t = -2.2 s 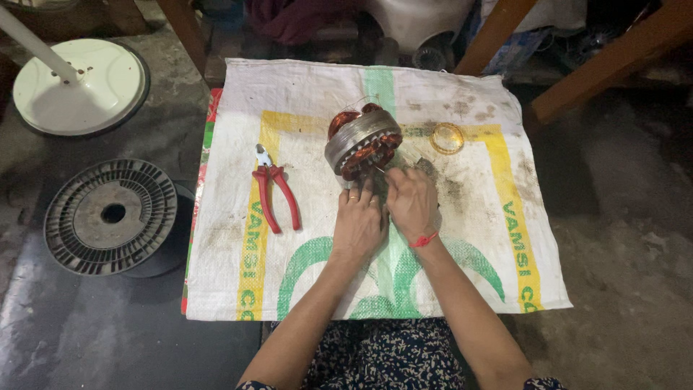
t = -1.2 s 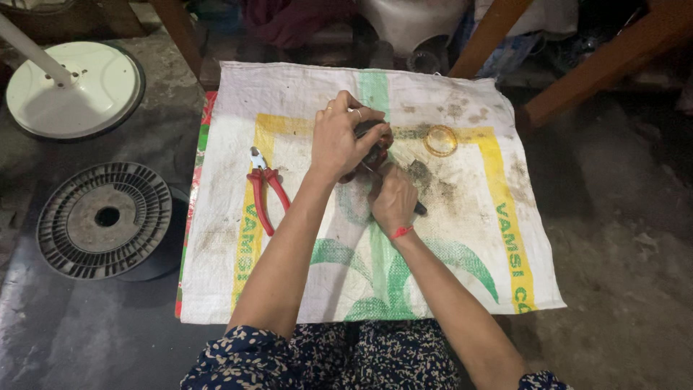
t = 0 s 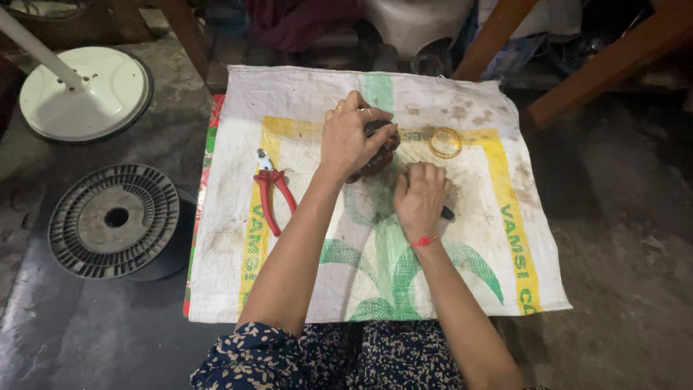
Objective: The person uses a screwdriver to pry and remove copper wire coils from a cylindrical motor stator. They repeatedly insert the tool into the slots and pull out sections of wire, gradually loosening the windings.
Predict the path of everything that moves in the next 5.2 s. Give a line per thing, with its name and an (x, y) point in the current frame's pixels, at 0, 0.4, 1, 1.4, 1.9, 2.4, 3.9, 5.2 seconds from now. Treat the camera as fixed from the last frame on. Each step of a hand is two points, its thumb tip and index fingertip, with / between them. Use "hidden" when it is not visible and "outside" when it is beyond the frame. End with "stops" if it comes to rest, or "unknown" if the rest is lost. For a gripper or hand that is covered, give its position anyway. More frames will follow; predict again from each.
left hand: (396, 131)/(388, 120) (392, 130)/(385, 118) (393, 130)/(388, 118) (392, 131)/(388, 120) (389, 133)/(385, 120) (393, 128)/(387, 116) (384, 129)/(376, 115) (327, 153)/(327, 135)
right hand: (402, 181)/(408, 175) (370, 177)/(371, 161) (376, 168)/(380, 159) (367, 167)/(408, 137) (375, 162)/(401, 126) (383, 164)/(406, 145) (433, 176)/(423, 163) (367, 183)/(374, 170)

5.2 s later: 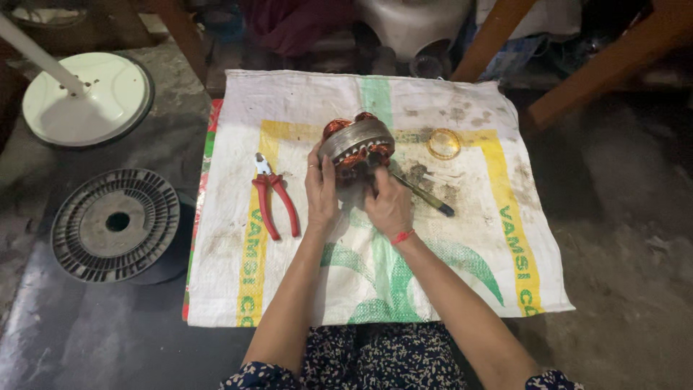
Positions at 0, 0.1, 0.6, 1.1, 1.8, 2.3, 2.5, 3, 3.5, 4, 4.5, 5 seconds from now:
left hand: (326, 157)/(325, 138) (326, 157)/(324, 140) (338, 158)/(331, 142) stops

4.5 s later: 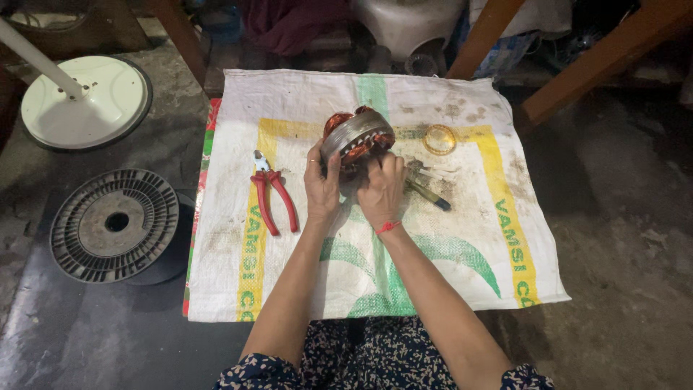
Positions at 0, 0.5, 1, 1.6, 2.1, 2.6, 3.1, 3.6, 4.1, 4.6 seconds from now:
left hand: (336, 152)/(327, 137) (336, 153)/(327, 138) (335, 153)/(326, 138) (336, 152)/(327, 138) (336, 152)/(326, 138) (337, 154)/(326, 139) (366, 162)/(323, 122) (373, 124)/(352, 110) (375, 119)/(353, 112) (385, 128)/(347, 116)
right hand: (368, 180)/(369, 163) (368, 180)/(374, 163) (366, 181)/(370, 162) (374, 177)/(373, 162) (371, 177)/(369, 162) (361, 168)/(366, 159) (362, 161)/(356, 158) (362, 177)/(355, 158) (353, 193)/(359, 162) (379, 173)/(382, 158)

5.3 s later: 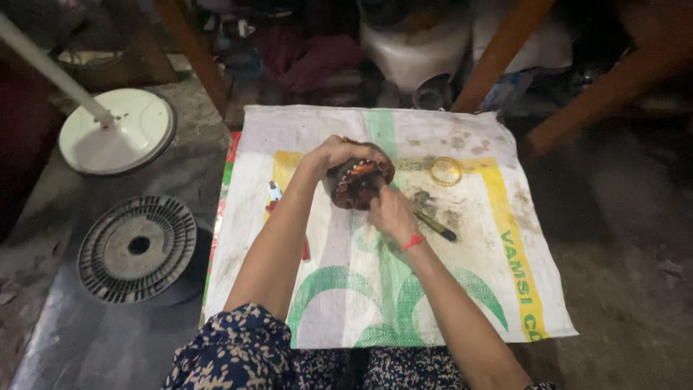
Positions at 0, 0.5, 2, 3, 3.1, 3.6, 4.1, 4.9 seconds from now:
loop of copper wire coil: hidden hidden (383, 208) (388, 225) (391, 227) (387, 227) (389, 233) (387, 236)
left hand: (377, 160)/(369, 162) (382, 165)/(374, 162) (376, 159)/(368, 155) (370, 152)/(361, 149) (370, 152)/(361, 149) (387, 161)/(369, 156) stops
right hand: (375, 200)/(377, 179) (377, 204)/(371, 192) (386, 224)/(389, 206) (406, 216)/(401, 226) (420, 219)/(412, 227) (411, 214)/(423, 211) (396, 207)/(400, 212) (401, 225)/(399, 237)

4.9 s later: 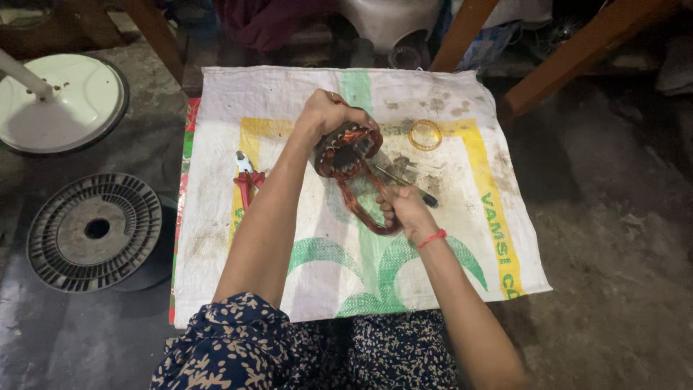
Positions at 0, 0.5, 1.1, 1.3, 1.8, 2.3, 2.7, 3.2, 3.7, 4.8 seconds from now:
right hand: (383, 191)/(382, 203) (367, 177)/(372, 175) (383, 190)/(383, 197) (387, 186)/(383, 203) (405, 190)/(411, 182) (352, 195)/(354, 195) (366, 214)/(366, 213) (345, 194)/(360, 191) (351, 190)/(356, 189) (379, 211)/(370, 202)

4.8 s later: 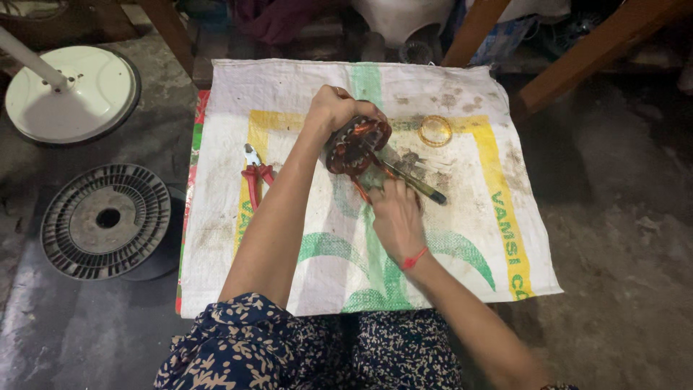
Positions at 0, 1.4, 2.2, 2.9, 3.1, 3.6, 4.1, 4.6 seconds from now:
left hand: (373, 115)/(353, 114) (384, 115)/(356, 111) stops
right hand: (384, 207)/(376, 197) (375, 169)/(379, 165) (368, 167)/(379, 161) (365, 165)/(375, 158) (368, 165)/(375, 162) (367, 162)/(376, 154) (367, 160)/(375, 148) (368, 162)/(372, 155)

